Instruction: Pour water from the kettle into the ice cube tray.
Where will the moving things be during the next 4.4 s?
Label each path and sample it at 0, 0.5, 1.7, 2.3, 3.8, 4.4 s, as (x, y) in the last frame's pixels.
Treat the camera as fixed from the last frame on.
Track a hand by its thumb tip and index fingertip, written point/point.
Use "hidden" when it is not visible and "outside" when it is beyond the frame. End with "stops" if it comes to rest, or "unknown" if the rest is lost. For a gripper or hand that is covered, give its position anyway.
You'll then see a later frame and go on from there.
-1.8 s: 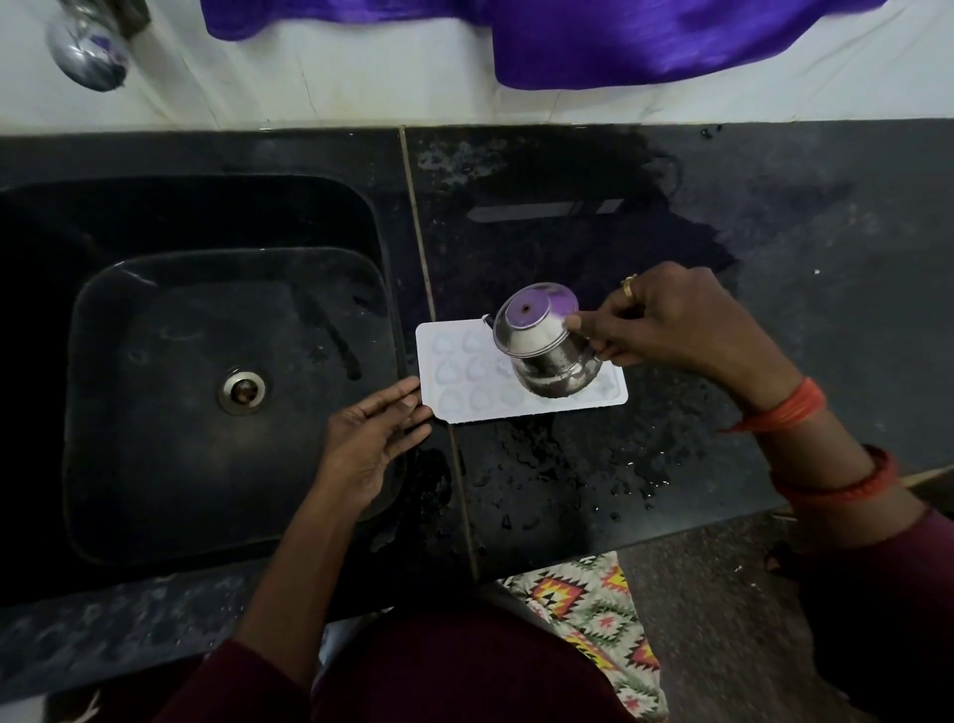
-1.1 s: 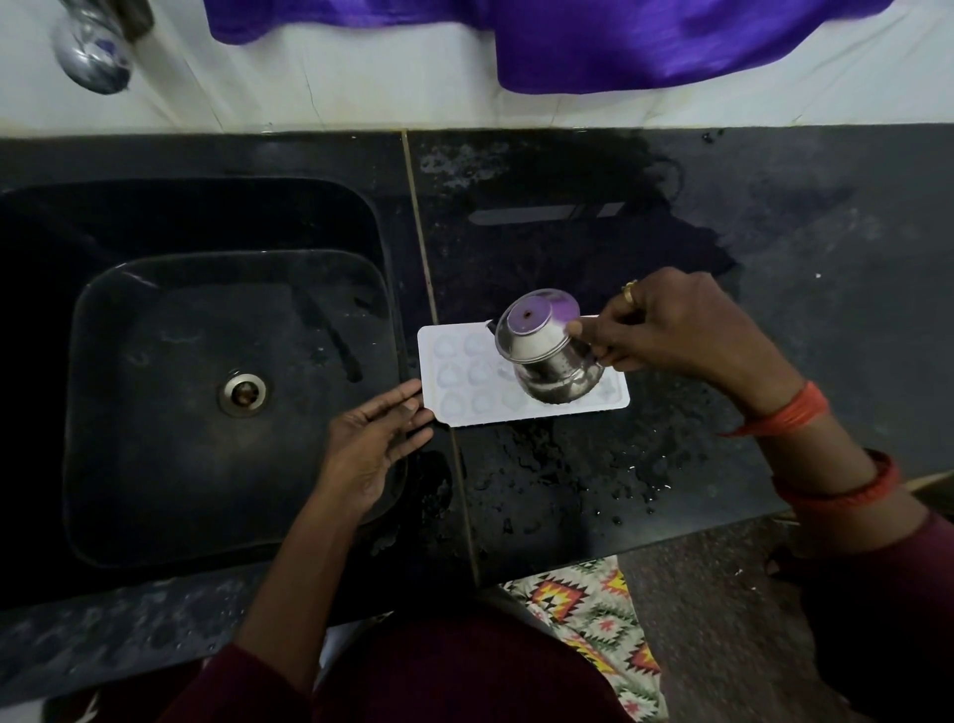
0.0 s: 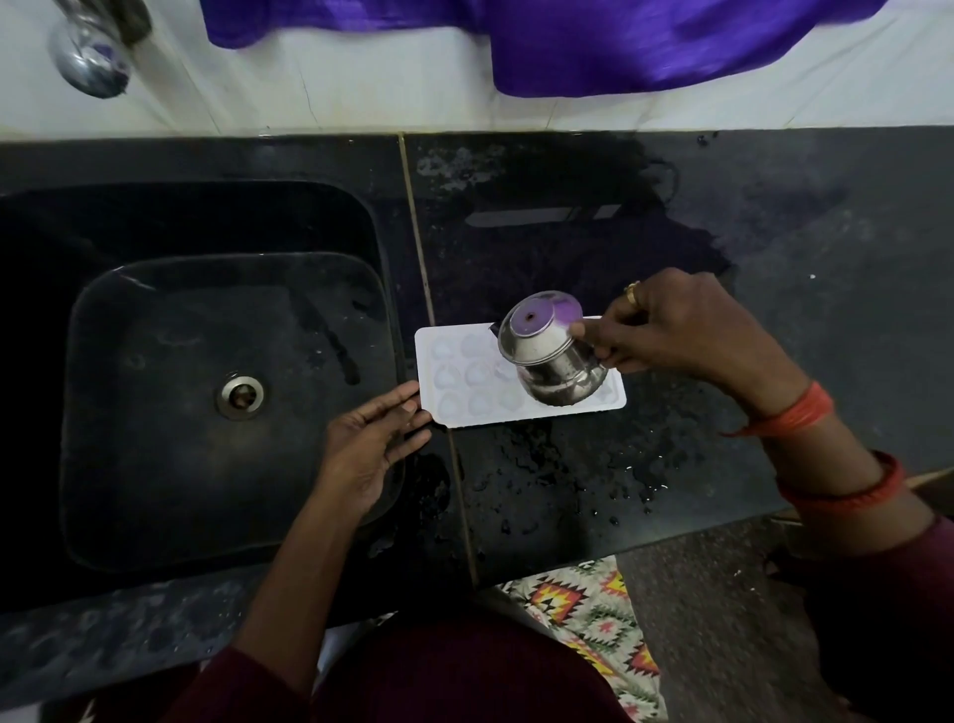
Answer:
small steel kettle with lid: (550, 347) (557, 355) (555, 385) (553, 383) (560, 408) (562, 411)
right hand: (573, 322)/(596, 350) (586, 335)/(603, 366) (574, 363)/(600, 393) (574, 366)/(599, 394) (581, 397)/(606, 420) (582, 396)/(618, 426)

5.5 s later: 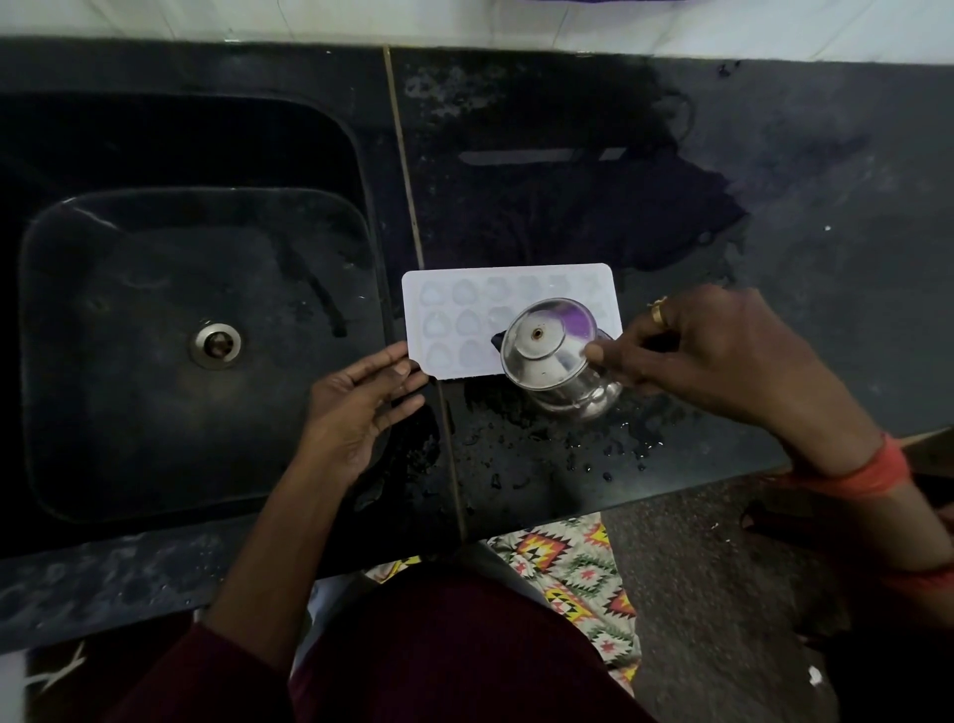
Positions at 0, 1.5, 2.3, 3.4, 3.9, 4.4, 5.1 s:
small steel kettle with lid: (559, 356) (518, 352) (520, 353) (515, 323) (509, 317) (509, 316) (503, 297)
right hand: (587, 345)/(612, 371) (539, 340)/(565, 356) (538, 340)/(573, 360) (533, 309)/(559, 327) (527, 300)/(556, 321) (527, 299)/(562, 319) (529, 279)/(549, 301)

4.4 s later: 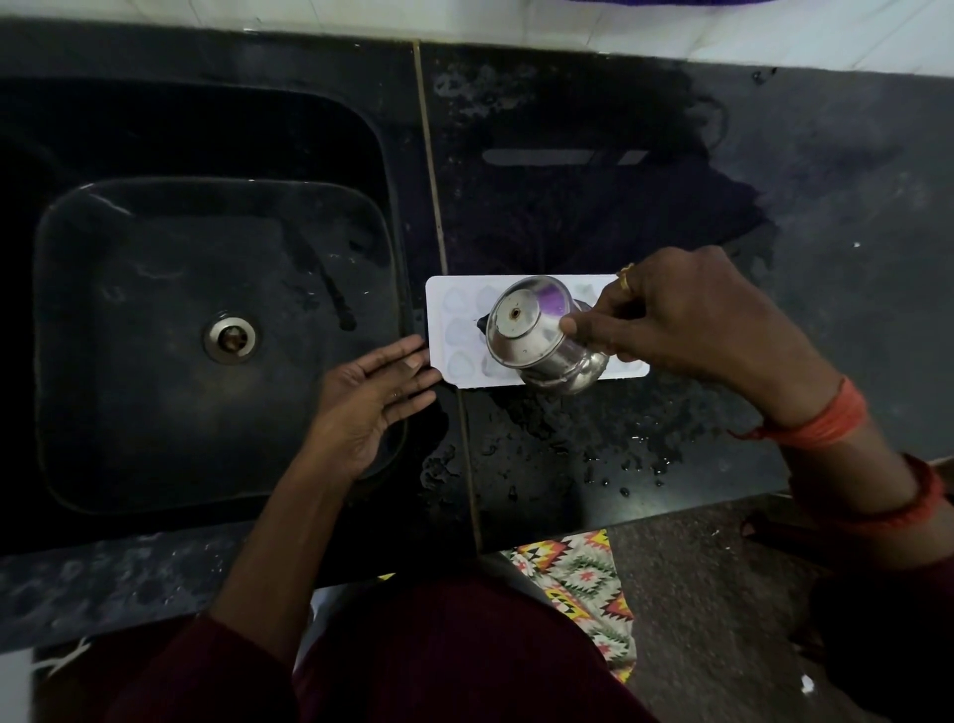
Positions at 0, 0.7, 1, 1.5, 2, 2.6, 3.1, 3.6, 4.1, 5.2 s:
small steel kettle with lid: (543, 332) (537, 313) (532, 305) (532, 303) (532, 302) (534, 301) (537, 301) (530, 243) (557, 183) (560, 161)
right hand: (561, 316)/(597, 338) (568, 297)/(585, 319) (557, 286)/(579, 311) (543, 280)/(573, 301) (544, 280)/(574, 298) (544, 279)/(578, 297) (552, 276)/(582, 299) (580, 237)/(584, 266) (596, 204)/(586, 226) (590, 190)/(578, 204)

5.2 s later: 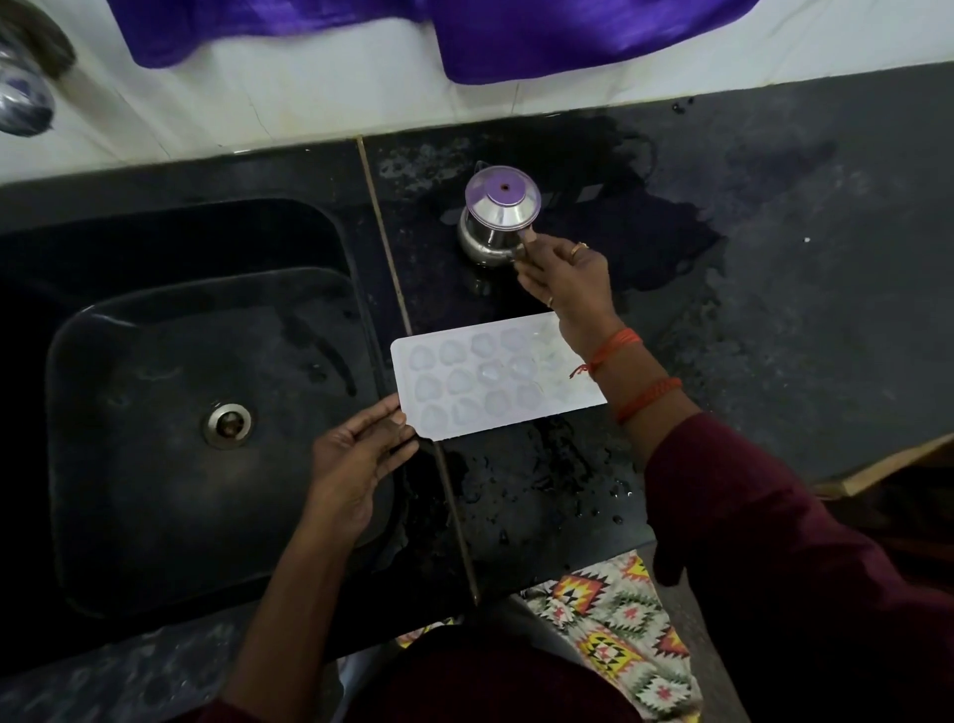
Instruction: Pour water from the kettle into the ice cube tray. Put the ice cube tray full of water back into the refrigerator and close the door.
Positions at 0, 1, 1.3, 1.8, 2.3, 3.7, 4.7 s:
white ice cube tray: (504, 373) (505, 372) (504, 371) (502, 373) (498, 372) (365, 460) outside
left hand: (404, 420)/(404, 400) (399, 391)/(397, 377) (399, 387)/(393, 377) (392, 370)/(395, 369) (390, 368)/(392, 367) (199, 485)/(241, 508) outside
right hand: (526, 238)/(521, 251) (608, 338)/(604, 333) (611, 344)/(601, 341) (606, 336)/(599, 347) (604, 326)/(597, 342) (467, 356)/(478, 393) (112, 680)/(171, 680)

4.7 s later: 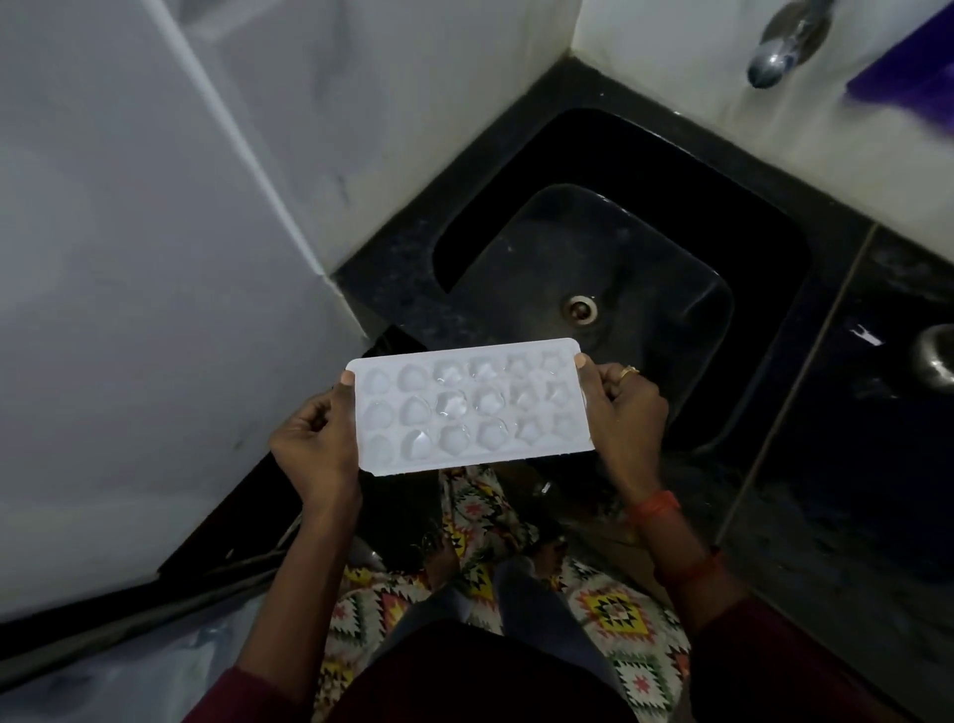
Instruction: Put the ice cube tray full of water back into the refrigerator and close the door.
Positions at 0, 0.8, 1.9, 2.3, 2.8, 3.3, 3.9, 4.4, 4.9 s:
white ice cube tray: (470, 405) (310, 433) (221, 646) outside outside outside outside hidden hidden
left hand: (347, 373)/(363, 400) (168, 461)/(208, 483) outside outside outside outside outside unknown
right hand: (584, 353)/(578, 386) (402, 333)/(422, 372) (247, 483)/(270, 500) (146, 709)/(183, 719) outside outside outside unknown

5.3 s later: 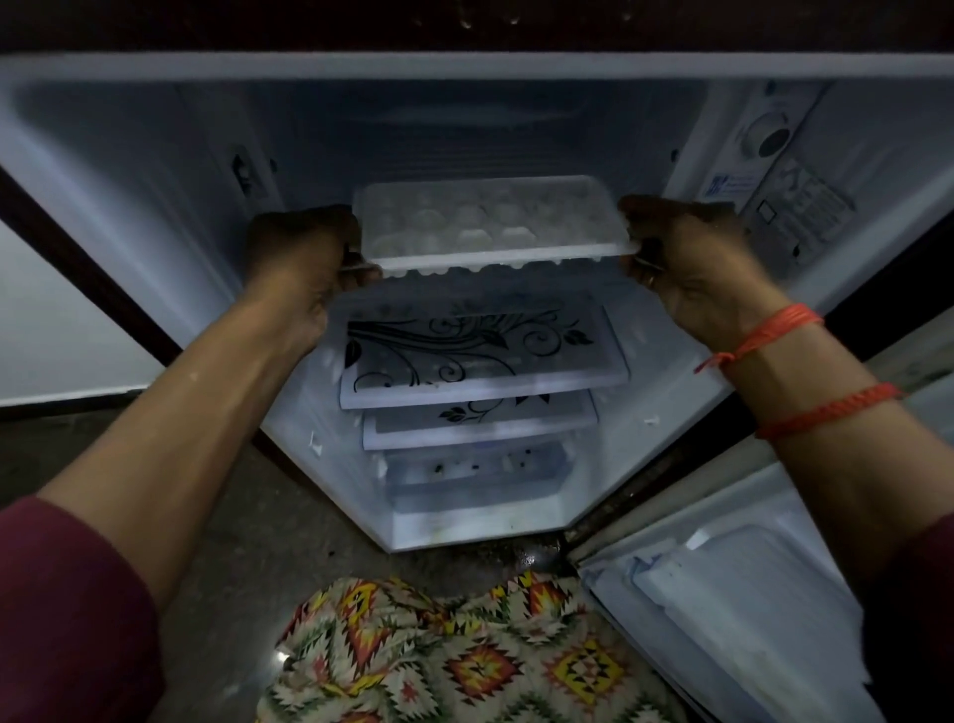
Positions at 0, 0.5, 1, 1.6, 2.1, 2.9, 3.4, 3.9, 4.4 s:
white ice cube tray: (490, 224) (484, 192) (475, 172) (474, 156) (478, 151) (478, 151) (478, 151) (478, 151) hidden
left hand: (362, 225)/(368, 221) (386, 222)/(370, 187) (401, 192)/(375, 181) (357, 192)/(352, 199) (395, 233)/(383, 199) (603, 545)/(593, 488) outside unknown
right hand: (628, 224)/(618, 206) (601, 231)/(612, 174) (594, 178)/(609, 168) (594, 172)/(637, 179) (584, 240)/(581, 228) (813, 653)/(817, 641) outside outside outside

